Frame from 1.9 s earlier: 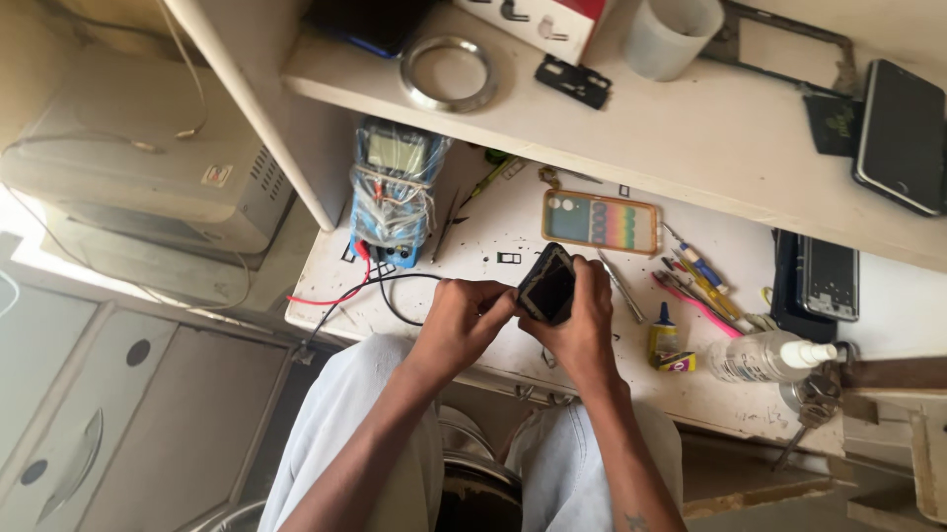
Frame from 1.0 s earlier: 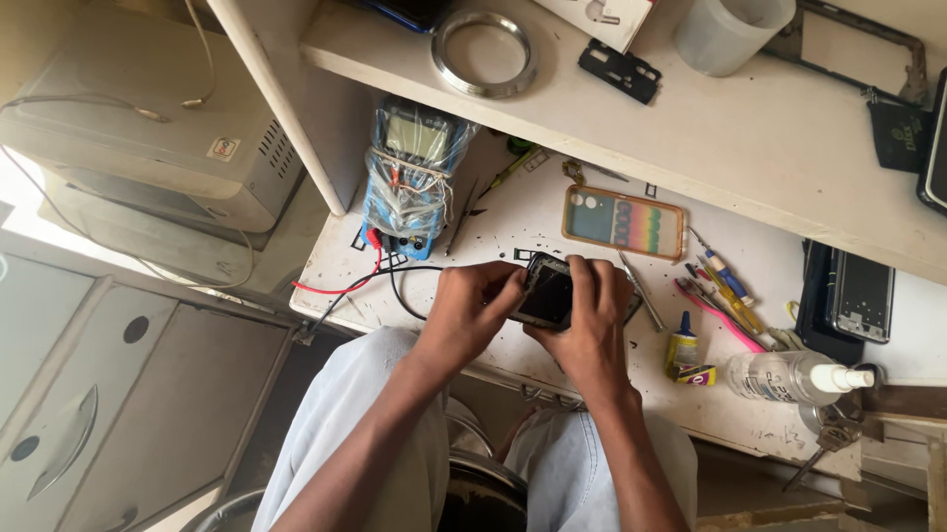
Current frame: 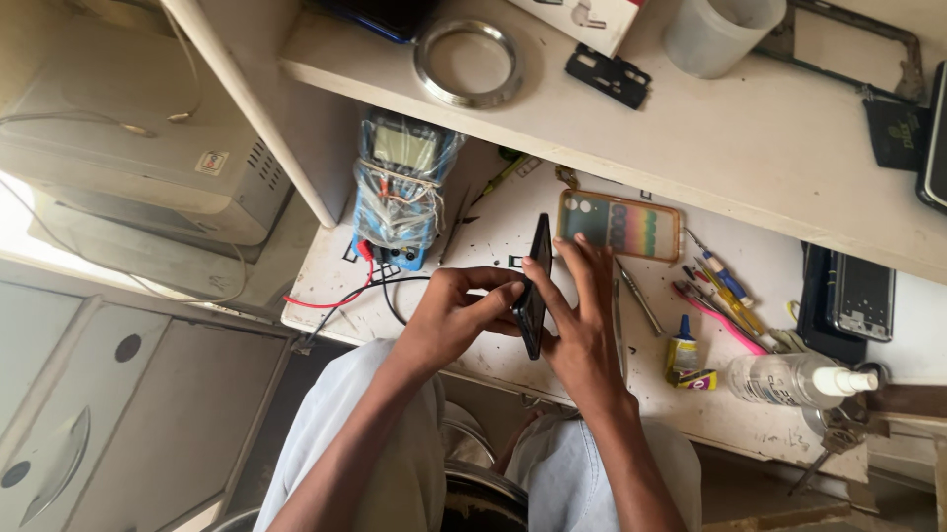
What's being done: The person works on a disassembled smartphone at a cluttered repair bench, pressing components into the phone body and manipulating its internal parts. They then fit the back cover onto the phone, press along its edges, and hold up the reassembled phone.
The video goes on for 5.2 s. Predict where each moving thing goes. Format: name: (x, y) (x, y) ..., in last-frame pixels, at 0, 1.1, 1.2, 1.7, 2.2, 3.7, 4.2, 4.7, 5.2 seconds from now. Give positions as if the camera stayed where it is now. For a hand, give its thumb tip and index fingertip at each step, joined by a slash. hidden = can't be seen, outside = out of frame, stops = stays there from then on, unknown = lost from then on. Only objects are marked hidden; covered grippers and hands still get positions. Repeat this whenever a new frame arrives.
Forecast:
smartphone body: (536, 285) (590, 254) (591, 255) (568, 264) (537, 278) (536, 291) (546, 281) (553, 308) (545, 299)
glossy dark blue phone back cover: hidden (579, 257) (581, 257) (548, 275) (516, 293) (520, 307) (525, 300) (538, 312) (516, 311)
left hand: (514, 288)/(529, 286) (556, 336)/(551, 317) (557, 332)/(556, 312) (545, 316)/(531, 303) (522, 284)/(506, 235) (494, 264)/(511, 263) (493, 244)/(513, 251) (507, 239)/(509, 256) (508, 221)/(492, 259)
right hand: (529, 315)/(523, 260) (602, 262)/(575, 282) (604, 262)/(577, 282) (587, 265)/(566, 275) (544, 277)/(540, 292) (526, 299)/(540, 260) (530, 285)/(547, 238) (531, 283)/(525, 254) (552, 258)/(497, 269)

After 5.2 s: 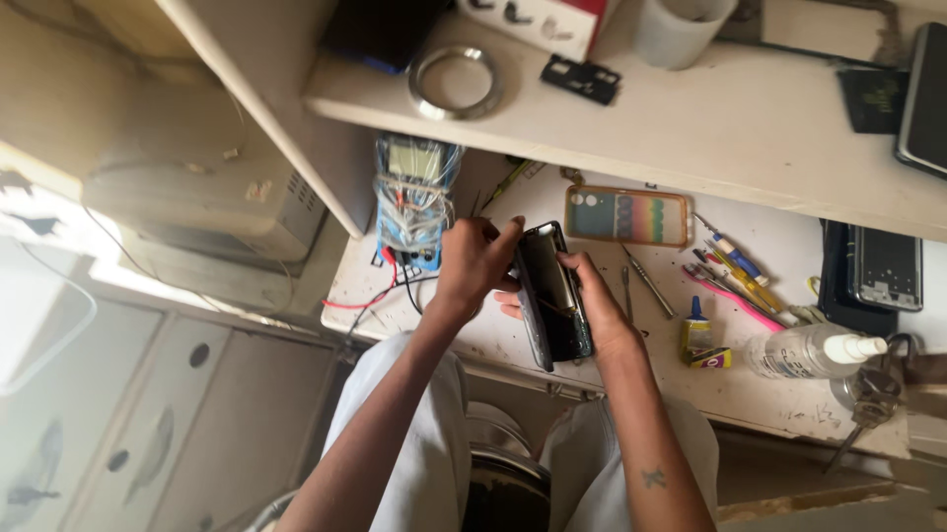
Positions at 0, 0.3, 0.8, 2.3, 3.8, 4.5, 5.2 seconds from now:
smartphone body: (559, 291) (553, 288) (554, 285) (566, 271) (587, 267) (587, 266) (593, 259)
glossy dark blue phone back cover: (531, 303) (524, 299) (523, 311) (536, 295) (569, 285) stops
left hand: (517, 220)/(506, 257) (513, 222)/(499, 235) (527, 254)/(514, 235) (524, 229)/(535, 246) (574, 299)/(558, 232) (575, 299)/(566, 233) (566, 294)/(561, 235)
right hand: (562, 251)/(513, 266) (551, 251)/(512, 259) (556, 247)/(535, 253) (582, 247)/(557, 244) (588, 239)/(569, 223) (590, 238)/(571, 224) (607, 236)/(577, 233)

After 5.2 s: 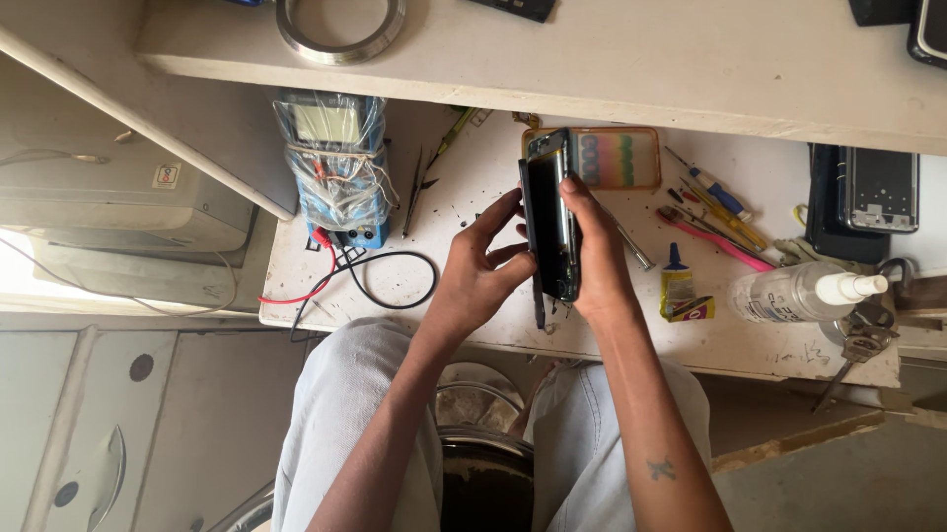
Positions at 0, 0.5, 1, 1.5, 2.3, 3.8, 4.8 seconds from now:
smartphone body: (559, 213) (587, 208) (568, 208) (564, 211) (557, 214) (597, 211) (580, 206)
glossy dark blue phone back cover: (533, 241) (536, 224) (525, 221) (531, 212) (521, 217) (554, 239) (529, 234)
left hand: (531, 258)/(521, 190) (509, 242)/(504, 195) (489, 240)/(490, 218) (511, 237)/(505, 202) (501, 232)/(493, 225) (554, 240)/(525, 198) (534, 201)/(532, 194)
right hand: (572, 186)/(540, 184) (613, 176)/(581, 169) (577, 186)/(585, 146) (568, 189)/(591, 147) (559, 191)/(585, 148) (626, 178)/(567, 167) (613, 176)/(567, 156)

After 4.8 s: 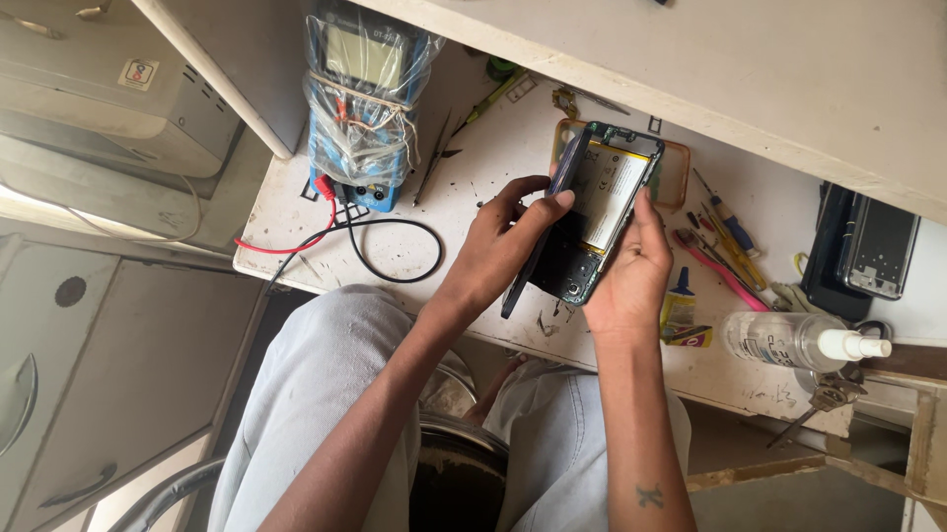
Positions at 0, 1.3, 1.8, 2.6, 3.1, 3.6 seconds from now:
smartphone body: (604, 211) (614, 201) (613, 194) (613, 198) (618, 210) (604, 216)
glossy dark blue phone back cover: (545, 229) (567, 229) (565, 228) (566, 227) (567, 223) (575, 208)
left hand: (563, 196)/(552, 187) (577, 276)/(521, 176) (576, 272)/(521, 177) (579, 273)/(528, 182) (581, 257)/(549, 169) (599, 257)/(544, 161)
right hand: (649, 188)/(601, 156) (632, 191)/(598, 172) (633, 188)/(599, 167) (635, 190)/(599, 167) (650, 196)/(615, 175) (628, 198)/(602, 181)

